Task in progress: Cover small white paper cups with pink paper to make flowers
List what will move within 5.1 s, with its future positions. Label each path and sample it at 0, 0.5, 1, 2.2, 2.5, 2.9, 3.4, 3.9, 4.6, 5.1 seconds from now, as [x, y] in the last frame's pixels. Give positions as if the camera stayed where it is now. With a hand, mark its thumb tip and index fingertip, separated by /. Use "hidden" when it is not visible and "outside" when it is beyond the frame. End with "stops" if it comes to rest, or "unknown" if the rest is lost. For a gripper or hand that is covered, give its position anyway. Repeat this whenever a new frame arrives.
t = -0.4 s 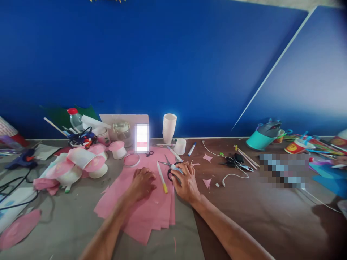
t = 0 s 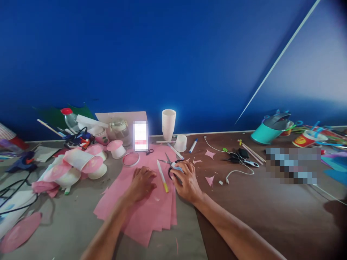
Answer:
pink paper circle: hidden hidden hidden [157, 167] [158, 170] [156, 172] [155, 172] [157, 171] [155, 173] [155, 175]
blue glue cap: hidden hidden hidden [150, 181] [150, 182] [151, 183] [152, 186] [153, 190] stops
left hand: [153, 183]/[155, 177] [152, 180]/[153, 181] [152, 177]/[154, 181] [153, 169]/[151, 172] [155, 170]/[151, 174] [156, 173]/[156, 172] unknown
right hand: [175, 175]/[170, 173] [172, 180]/[166, 179] [164, 182]/[162, 174] [166, 168]/[163, 168] [167, 169]/[164, 169] [163, 171]/[162, 171] [162, 172]/[161, 171] [162, 172]/[162, 171] [160, 173]/[161, 172] [159, 175]/[159, 176]

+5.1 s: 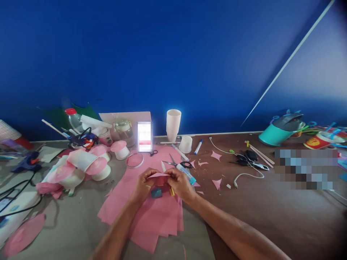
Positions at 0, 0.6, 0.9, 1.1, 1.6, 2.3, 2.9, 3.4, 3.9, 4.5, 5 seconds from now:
pink paper circle: [159, 177] [159, 178] [161, 178] [161, 176] [160, 177] [167, 176] [168, 174] [171, 174] [167, 172] [165, 170] [163, 171]
left hand: [160, 176]/[161, 175] [161, 176]/[158, 180] [164, 177]/[161, 182] [164, 177]/[160, 182] [164, 179]/[158, 183] [166, 180]/[163, 186] [165, 177]/[164, 183] [165, 179]/[162, 185] [160, 176]/[159, 182] [160, 174]/[157, 182] [158, 171]/[156, 181]
right hand: [164, 177]/[163, 178] [163, 177]/[163, 178] [166, 172]/[167, 180] [167, 172]/[168, 178] [167, 172]/[168, 174] [169, 174]/[170, 178] [167, 172]/[170, 177] [169, 172]/[170, 174] [166, 174]/[167, 175] [166, 173]/[169, 177] [165, 172]/[170, 177]

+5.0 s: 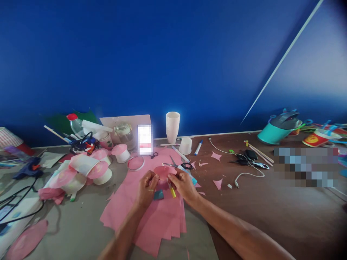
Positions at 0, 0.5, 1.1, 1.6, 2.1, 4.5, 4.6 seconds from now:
small white paper cup: [185, 146] [185, 146] [185, 146] [185, 146] [185, 146] [145, 166] [146, 166]
left hand: [159, 173]/[157, 183] [161, 175]/[157, 183] [162, 175]/[156, 183] [162, 174]/[157, 183] [162, 177]/[158, 188] [150, 170]/[141, 161] unknown
right hand: [166, 174]/[171, 179] [164, 173]/[168, 180] [165, 175]/[168, 181] [163, 176]/[166, 178] [159, 196]/[161, 167] [168, 169]/[163, 166] [167, 170]/[163, 164]

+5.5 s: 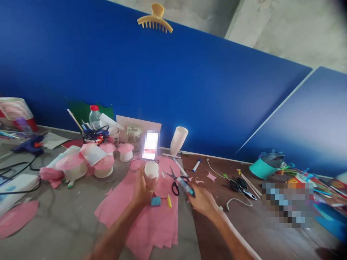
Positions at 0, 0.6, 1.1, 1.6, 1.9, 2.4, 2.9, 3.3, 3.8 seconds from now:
small white paper cup: [151, 172] [158, 177] [159, 179] stops
blue and white glue stick: [186, 187] [171, 155] [166, 157] [167, 157] [164, 161] [166, 159] [166, 160] [165, 159] [172, 158]
left hand: [153, 177]/[148, 166] [159, 184]/[155, 171] [160, 183]/[159, 174] [159, 186]/[159, 176] [158, 187]/[159, 178] [159, 186]/[160, 177] [158, 187]/[159, 177] [158, 187]/[160, 178] [160, 186]/[159, 174]
right hand: [190, 192]/[186, 183] [183, 149]/[177, 150] [165, 154]/[162, 156] [160, 160]/[162, 156] [156, 163]/[156, 163] [161, 163]/[160, 163] [161, 158]/[162, 160] [159, 163]/[159, 164] [170, 152]/[172, 152]

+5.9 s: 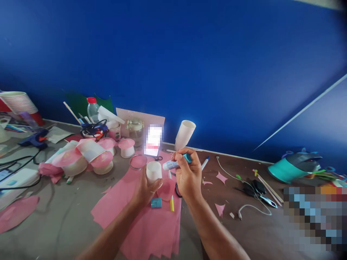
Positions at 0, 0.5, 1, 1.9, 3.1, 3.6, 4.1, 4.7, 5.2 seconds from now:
small white paper cup: hidden [154, 171] [156, 173] [161, 176] [164, 181] [159, 175] [162, 176] [152, 171] [161, 176]
blue and white glue stick: [177, 162] [171, 165] [165, 172] [170, 164] [175, 162] [174, 161] [169, 162] [167, 166] [172, 161]
right hand: [178, 154]/[180, 154] [170, 158]/[172, 159] [162, 169]/[160, 169] [169, 156]/[170, 155] [170, 154]/[172, 153] [174, 152]/[177, 151] [165, 156]/[167, 156] [164, 157]/[165, 158] [170, 153]/[170, 154]

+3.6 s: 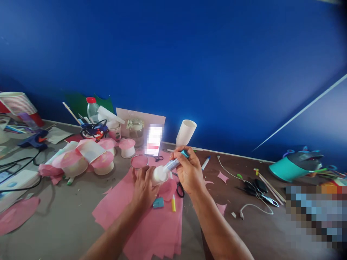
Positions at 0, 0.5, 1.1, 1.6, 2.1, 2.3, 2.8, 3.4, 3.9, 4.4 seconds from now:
small white paper cup: [160, 176] [163, 176] [153, 171] [162, 176] [161, 176] [157, 174] [153, 170] [153, 170] [155, 170] [157, 172]
blue and white glue stick: [176, 161] [171, 163] [169, 166] [173, 161] [172, 162] [176, 161] [174, 156] [177, 164] [198, 161] [196, 158]
right hand: [176, 152]/[178, 151] [167, 156]/[168, 157] [165, 157]/[166, 158] [171, 154]/[171, 155] [171, 153]/[171, 153] [173, 151]/[175, 151] [187, 145]/[182, 148] [182, 165]/[178, 162] [200, 166]/[197, 162] [193, 162]/[196, 160]

